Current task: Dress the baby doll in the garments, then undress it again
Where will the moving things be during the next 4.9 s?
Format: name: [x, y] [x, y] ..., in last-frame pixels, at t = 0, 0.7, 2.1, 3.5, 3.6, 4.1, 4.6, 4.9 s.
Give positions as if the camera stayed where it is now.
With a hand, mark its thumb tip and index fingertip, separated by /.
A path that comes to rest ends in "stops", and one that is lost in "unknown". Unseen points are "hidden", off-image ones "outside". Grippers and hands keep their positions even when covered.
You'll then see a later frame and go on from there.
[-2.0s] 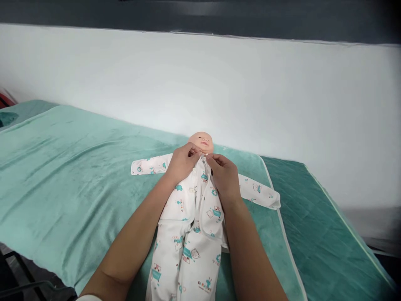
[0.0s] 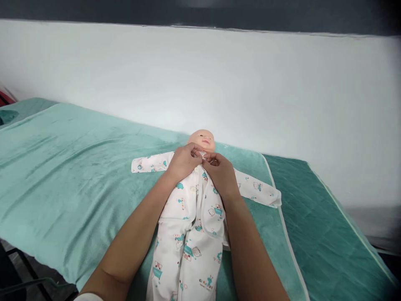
left hand: [197, 159]/[204, 153] [197, 159]/[203, 152] [196, 158]/[206, 156] [197, 176]/[193, 175] [197, 176]/[193, 176] [203, 173]/[200, 175] [206, 175]/[200, 176] [207, 179]/[199, 177]
right hand: [202, 159]/[203, 158] [202, 161]/[205, 158] [209, 163]/[205, 161] [204, 180]/[208, 180] [206, 177]/[208, 181] [206, 175]/[204, 174] [203, 182]/[204, 176] [201, 183]/[201, 177]

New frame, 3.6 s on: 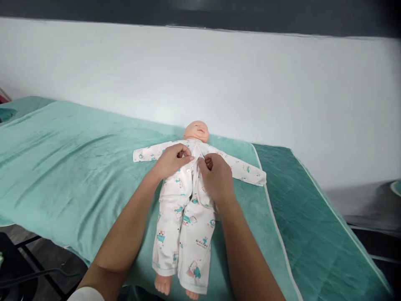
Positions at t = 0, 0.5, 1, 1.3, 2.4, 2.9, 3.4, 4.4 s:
left hand: [193, 158]/[189, 159] [198, 154]/[195, 157] [200, 156]/[196, 158] [201, 159]/[195, 159] [192, 176]/[188, 175] [198, 174]/[193, 174] [198, 175]/[193, 173] [194, 175]/[194, 172]
right hand: [201, 159]/[202, 163] [201, 156]/[199, 157] [198, 162]/[199, 158] [196, 164]/[197, 159] [198, 173]/[209, 185] [196, 168]/[199, 185] [201, 164]/[197, 177] [200, 165]/[197, 173]

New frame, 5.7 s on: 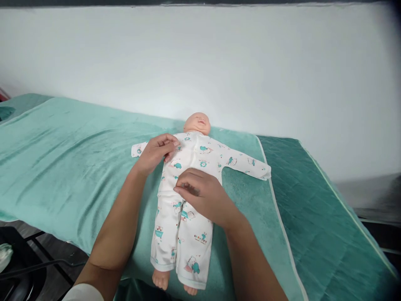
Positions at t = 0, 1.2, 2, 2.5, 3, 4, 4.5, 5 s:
white printed baby shirt: [194, 162] [193, 163] [191, 165] [191, 163] [187, 171] stops
white printed baby pants: [182, 235] [182, 235] [182, 235] [182, 235] [182, 230] [176, 236] [179, 228] [179, 232]
left hand: [179, 144]/[178, 147] [160, 150]/[168, 136] [138, 148]/[143, 142] [125, 155]/[128, 143] [150, 261]/[156, 248] [136, 275]/[135, 269] [173, 277]/[182, 269] [170, 290]/[174, 287]
right hand: [178, 187]/[180, 192] [166, 193]/[176, 203] [231, 167]/[233, 155] [228, 191]/[236, 176] [181, 288]/[175, 273] outside/[177, 293] [190, 287]/[194, 281] [203, 300]/[202, 300]

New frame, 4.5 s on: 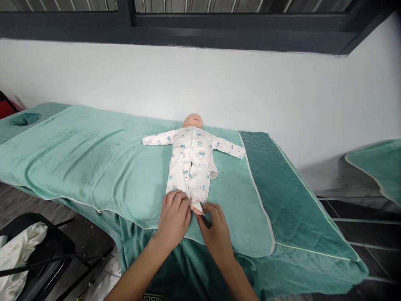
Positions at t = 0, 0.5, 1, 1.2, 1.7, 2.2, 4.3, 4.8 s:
crumpled cream baby garment: [18, 258] [18, 258] [18, 258] [18, 258] [18, 258] [18, 258] outside outside
left hand: [187, 208]/[193, 203] [187, 212]/[190, 208] [178, 212]/[183, 208] [178, 214]/[182, 209] [166, 159]/[166, 157] [180, 143]/[182, 147] [18, 265]/[5, 278] outside
right hand: [198, 213]/[201, 207] [207, 216]/[207, 215] [204, 217]/[203, 213] [206, 217]/[206, 210] [220, 163]/[218, 158] unknown

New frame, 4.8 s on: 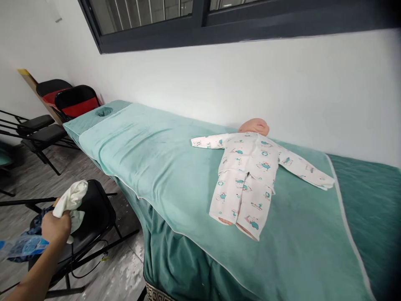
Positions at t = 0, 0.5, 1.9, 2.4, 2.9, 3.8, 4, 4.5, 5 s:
crumpled cream baby garment: [70, 206] [102, 184] [297, 230] [352, 238] [368, 252] stops
left hand: [75, 208]/[67, 216] [107, 192]/[96, 186] [213, 263]/[221, 249] outside outside/[192, 297] [260, 132]/[264, 131] stops

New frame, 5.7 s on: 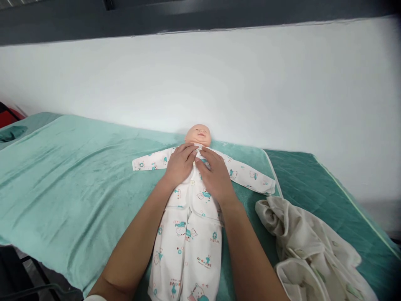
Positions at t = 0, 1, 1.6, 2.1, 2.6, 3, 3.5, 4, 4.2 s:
left hand: [194, 151]/[201, 149] [196, 153]/[206, 149] [194, 156]/[195, 160] [191, 167]/[194, 165] [189, 167]/[198, 165] [188, 171]/[200, 171] [184, 169]/[198, 172] [194, 178]/[195, 181] [193, 185]/[192, 186]
right hand: [197, 159]/[196, 152] [203, 158]/[204, 146] [203, 162]/[201, 163] [202, 175]/[195, 170] [201, 175]/[198, 161] [201, 173]/[196, 163] [201, 172]/[201, 167] unknown

